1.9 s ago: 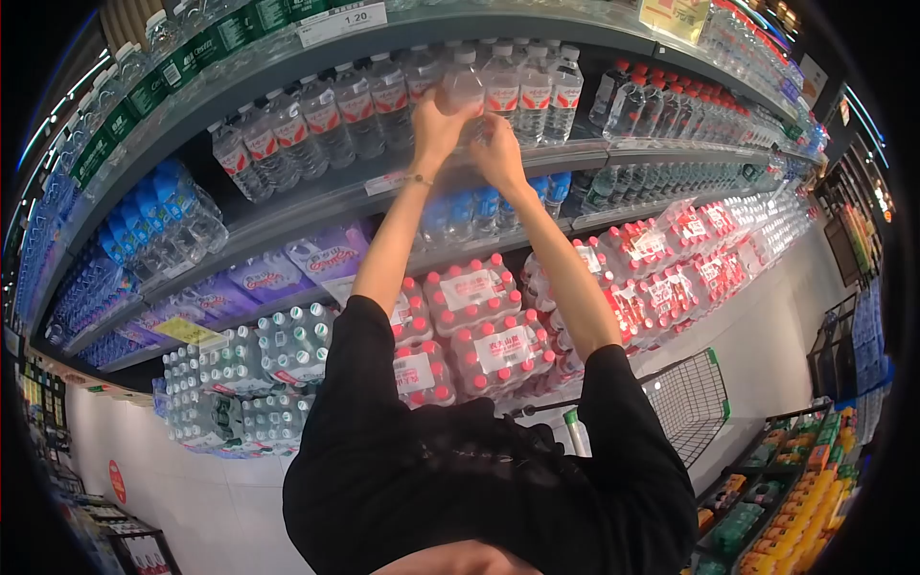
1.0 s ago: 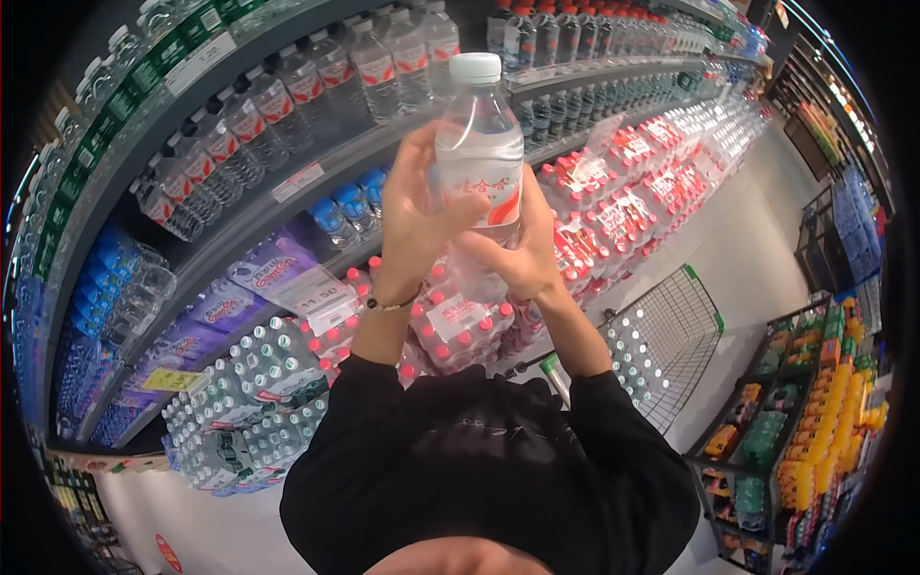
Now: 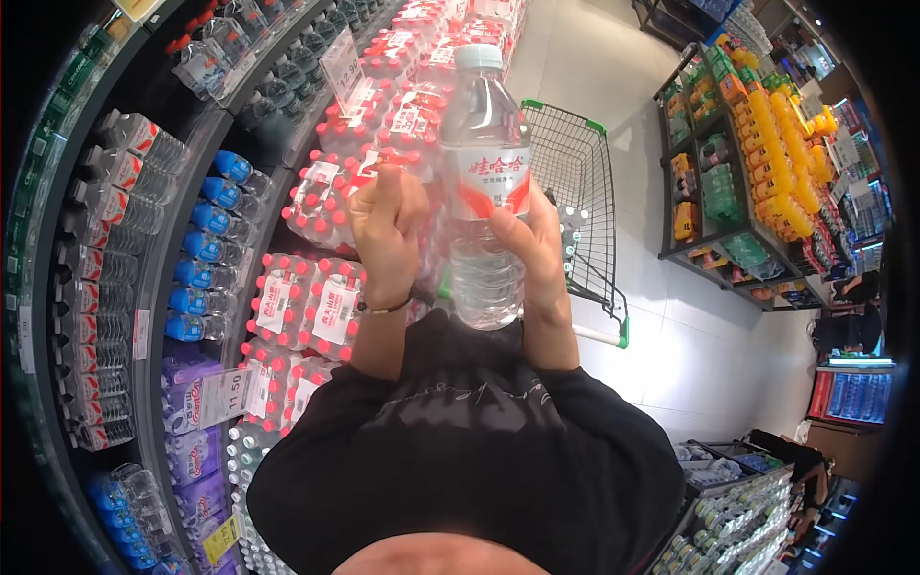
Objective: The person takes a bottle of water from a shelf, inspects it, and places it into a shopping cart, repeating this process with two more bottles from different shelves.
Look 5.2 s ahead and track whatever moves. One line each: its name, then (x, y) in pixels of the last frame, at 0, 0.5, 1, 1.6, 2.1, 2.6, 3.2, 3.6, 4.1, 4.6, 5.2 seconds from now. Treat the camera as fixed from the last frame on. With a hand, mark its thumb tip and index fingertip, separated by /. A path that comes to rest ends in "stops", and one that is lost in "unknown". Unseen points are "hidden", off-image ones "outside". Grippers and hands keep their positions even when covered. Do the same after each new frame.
clear water bottle with red-and-white label: (484, 190) (487, 177) (490, 166) (501, 173) (555, 210) (555, 233) (521, 249) (522, 231) (581, 190) (581, 147) (538, 175)
left hand: (381, 171)/(393, 221) (485, 234)/(438, 148) (481, 272)/(465, 166) (499, 261)/(470, 170) (535, 300)/(498, 194) (527, 321)/(493, 225) (495, 327)/(488, 242) (495, 286)/(490, 224) (586, 198)/(583, 164) (587, 144)/(592, 130) (542, 168)/(543, 163)
right hand: (488, 211)/(481, 173) (536, 181)/(498, 138) (537, 174)/(532, 141) (505, 197)/(509, 167) (575, 226)/(532, 178) (621, 263)/(526, 195) (548, 247)/(519, 226) (518, 242)/(514, 222) (570, 208)/(576, 198) (573, 156)/(579, 149) (532, 183)/(537, 170)

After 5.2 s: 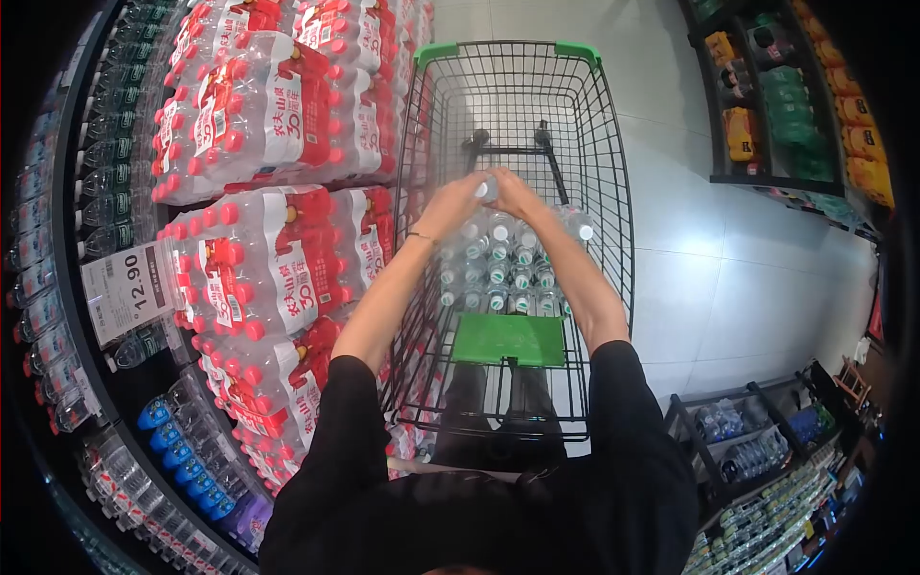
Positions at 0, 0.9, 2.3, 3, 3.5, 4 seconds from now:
clear water bottle with red-and-white label: (487, 190) (478, 198) (452, 194) stops
left hand: (483, 197)/(485, 179) (472, 204)/(478, 186) (465, 238)/(460, 209) unknown
right hand: (483, 204)/(487, 172) (481, 212)/(473, 179) (489, 190)/(486, 175) (436, 421)/(418, 403) (351, 486)/(329, 477) (366, 489)/(350, 480)

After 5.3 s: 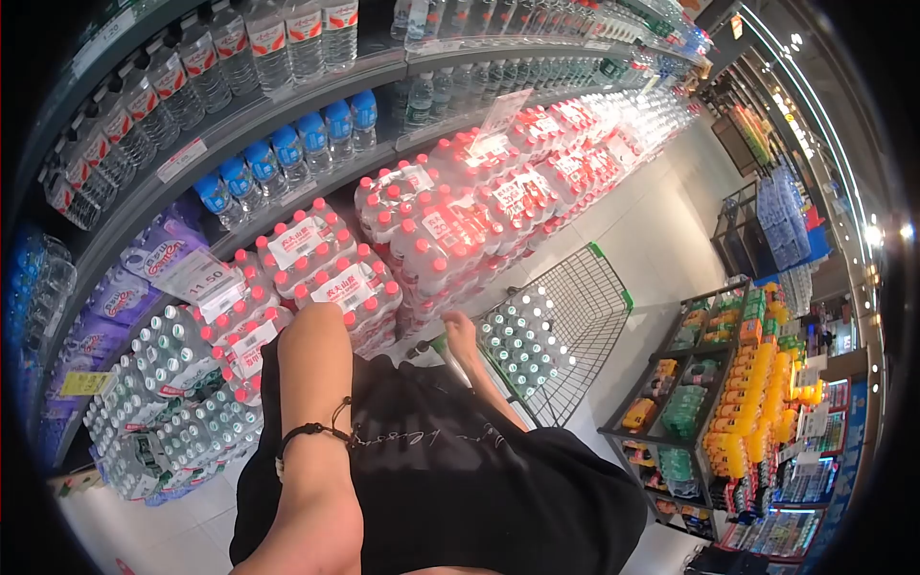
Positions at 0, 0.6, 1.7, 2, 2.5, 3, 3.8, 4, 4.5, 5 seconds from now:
right hand: (448, 320)/(444, 314) (438, 321)/(434, 318) (436, 325)/(431, 321) (436, 325)/(429, 321) (436, 325)/(430, 321) (436, 326)/(429, 321) (434, 327)/(429, 322) (434, 325)/(429, 323) (460, 331)/(456, 325) (461, 361)/(456, 367)

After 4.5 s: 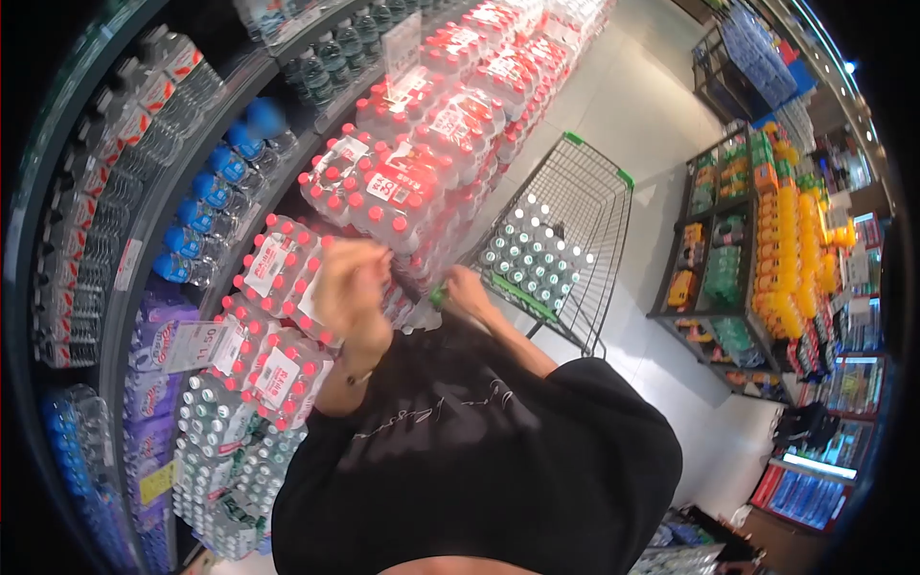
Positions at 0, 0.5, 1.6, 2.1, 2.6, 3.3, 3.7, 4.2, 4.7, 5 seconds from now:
clear water bottle with red-and-white label: (135, 122) (135, 122) (135, 122) (130, 120) (130, 126) (209, 241) (440, 275) (463, 268) (432, 240) (418, 237)
left hand: (366, 270)/(377, 245) (468, 309)/(465, 306) (222, 202)/(230, 202) (128, 133)/(113, 142) (134, 137)/(114, 144) (196, 316)/(179, 218) (410, 308)/(454, 231) (428, 287)/(474, 227) (380, 247)/(426, 209) (363, 243)/(402, 198)
right hand: (449, 280)/(445, 274) (465, 308)/(465, 314) (285, 177)/(280, 189) (147, 140)/(145, 123) (145, 156)/(144, 122) (225, 319)/(219, 256) (482, 287)/(394, 332) (510, 281)/(408, 319) (481, 262)/(379, 257) (451, 273)/(386, 258)

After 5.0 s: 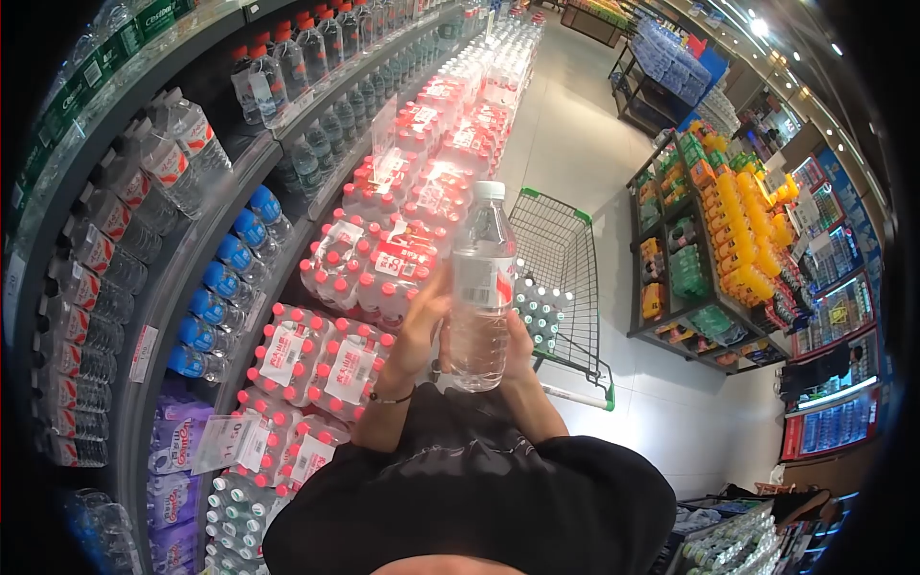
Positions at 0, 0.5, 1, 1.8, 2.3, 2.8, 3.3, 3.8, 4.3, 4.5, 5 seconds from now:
clear water bottle with red-and-white label: (480, 287) (481, 284) (465, 275) (506, 268) (592, 238) (604, 240) (578, 232) (542, 265) (532, 271) stops
left hand: (446, 296)/(462, 258) (459, 310)/(456, 251) (480, 330)/(438, 248) (487, 300)/(516, 254) (576, 208)/(567, 195) (611, 207)/(609, 203) (584, 227)/(587, 219) (544, 260)/(547, 255) (532, 265)/(539, 261) stops
right hand: (518, 308)/(452, 312) (501, 345)/(457, 305) (448, 359)/(488, 282) (482, 351)/(538, 284) (603, 287)/(566, 260) (593, 267)/(581, 255) (561, 248)/(566, 237) (531, 277)/(536, 265) (527, 287)/(526, 273) stops

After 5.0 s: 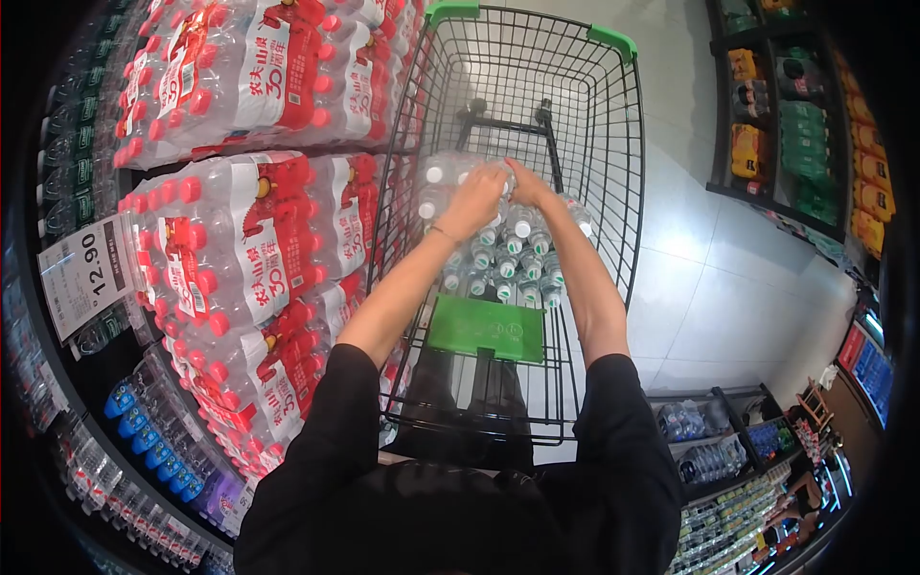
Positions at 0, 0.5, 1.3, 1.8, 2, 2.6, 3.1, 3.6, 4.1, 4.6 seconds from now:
left hand: (495, 193)/(504, 177) (482, 246)/(484, 215) (389, 467)/(391, 461) (381, 475)/(375, 466) (374, 480)/(369, 472) outside unknown
right hand: (508, 199)/(505, 153) (512, 196)/(512, 171) (409, 469)/(416, 460) (409, 459)/(422, 448) (407, 451)/(419, 439) (411, 405)/(410, 389) (396, 445)/(397, 424) (160, 537)/(149, 528) (119, 488)/(105, 476) (122, 497)/(101, 488)

